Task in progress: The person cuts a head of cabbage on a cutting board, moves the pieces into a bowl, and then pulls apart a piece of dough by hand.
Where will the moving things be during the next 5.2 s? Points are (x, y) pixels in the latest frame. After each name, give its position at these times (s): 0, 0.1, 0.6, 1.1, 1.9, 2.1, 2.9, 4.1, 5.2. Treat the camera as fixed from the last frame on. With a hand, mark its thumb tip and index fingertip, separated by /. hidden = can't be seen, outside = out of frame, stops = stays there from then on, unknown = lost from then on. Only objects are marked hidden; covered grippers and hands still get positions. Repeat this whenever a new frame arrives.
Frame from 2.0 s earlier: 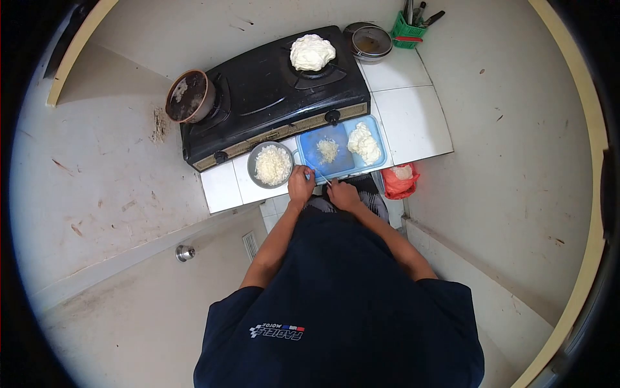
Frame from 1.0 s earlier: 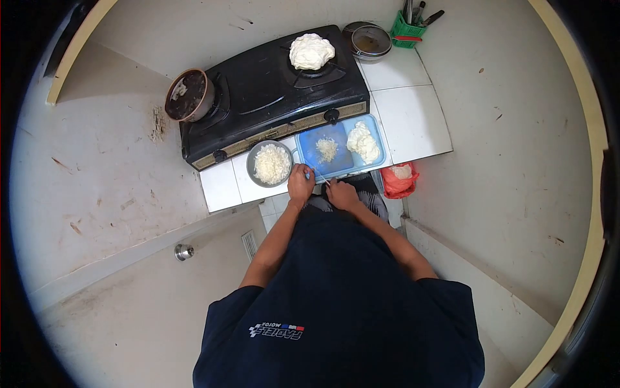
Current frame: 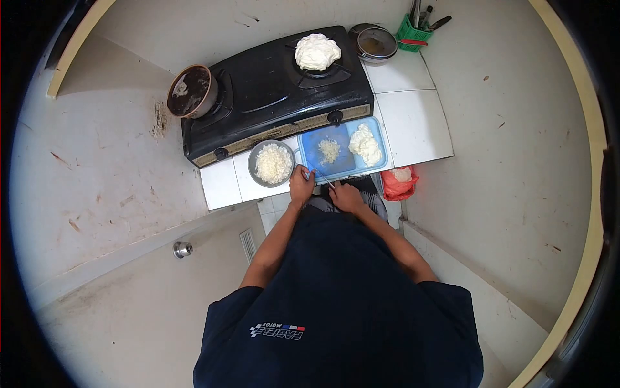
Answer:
small kitchen knife: (326, 179) (327, 179) (334, 157) (336, 156) (358, 156) (377, 157) (388, 178) (379, 155) hidden
left hand: (314, 171)/(306, 173) (313, 171)/(307, 173) (318, 165)/(316, 161) (328, 173)/(343, 154) (323, 164)/(330, 142) (340, 156)/(344, 141) (350, 143)/(351, 140) (348, 134)/(350, 135) (357, 148)/(360, 140)
right hand: (330, 191)/(337, 188) (330, 190)/(337, 187) (339, 169)/(346, 166) (351, 168)/(354, 164) (367, 173)/(372, 172) (376, 172)/(382, 177) (384, 180)/(387, 185) (380, 162)/(388, 155) (363, 143)/(360, 133)

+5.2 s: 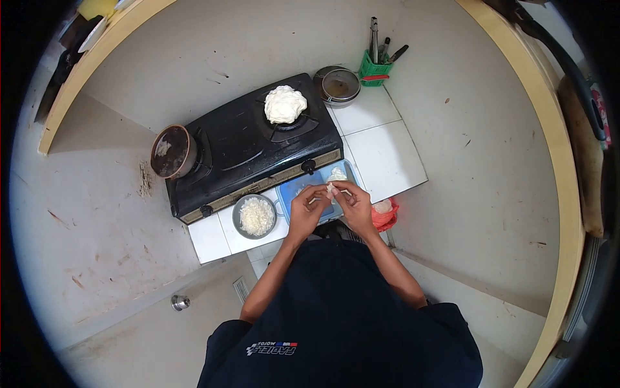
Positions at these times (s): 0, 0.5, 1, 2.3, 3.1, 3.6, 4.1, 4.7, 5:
small kitchen knife: hidden hidden hidden hidden (354, 193) (359, 191) (329, 199) (315, 216) (316, 219)
small white vegetable piece: (330, 189) (324, 197) (316, 192) (320, 218) (327, 199) (314, 204) (300, 213) stops
left hand: (329, 197)/(331, 190) (321, 205)/(323, 196) (315, 201)/(311, 188) (322, 222)/(316, 212) (328, 201)/(326, 197) (314, 207)/(313, 201) (302, 215)/(296, 215) stops
right hand: (334, 192)/(331, 183) (327, 202)/(322, 193) (320, 191)/(316, 186) (324, 216)/(321, 213) (353, 199)/(358, 190) (359, 199)/(363, 190) (344, 212)/(341, 201) (325, 225)/(330, 218) (326, 228)/(331, 223)

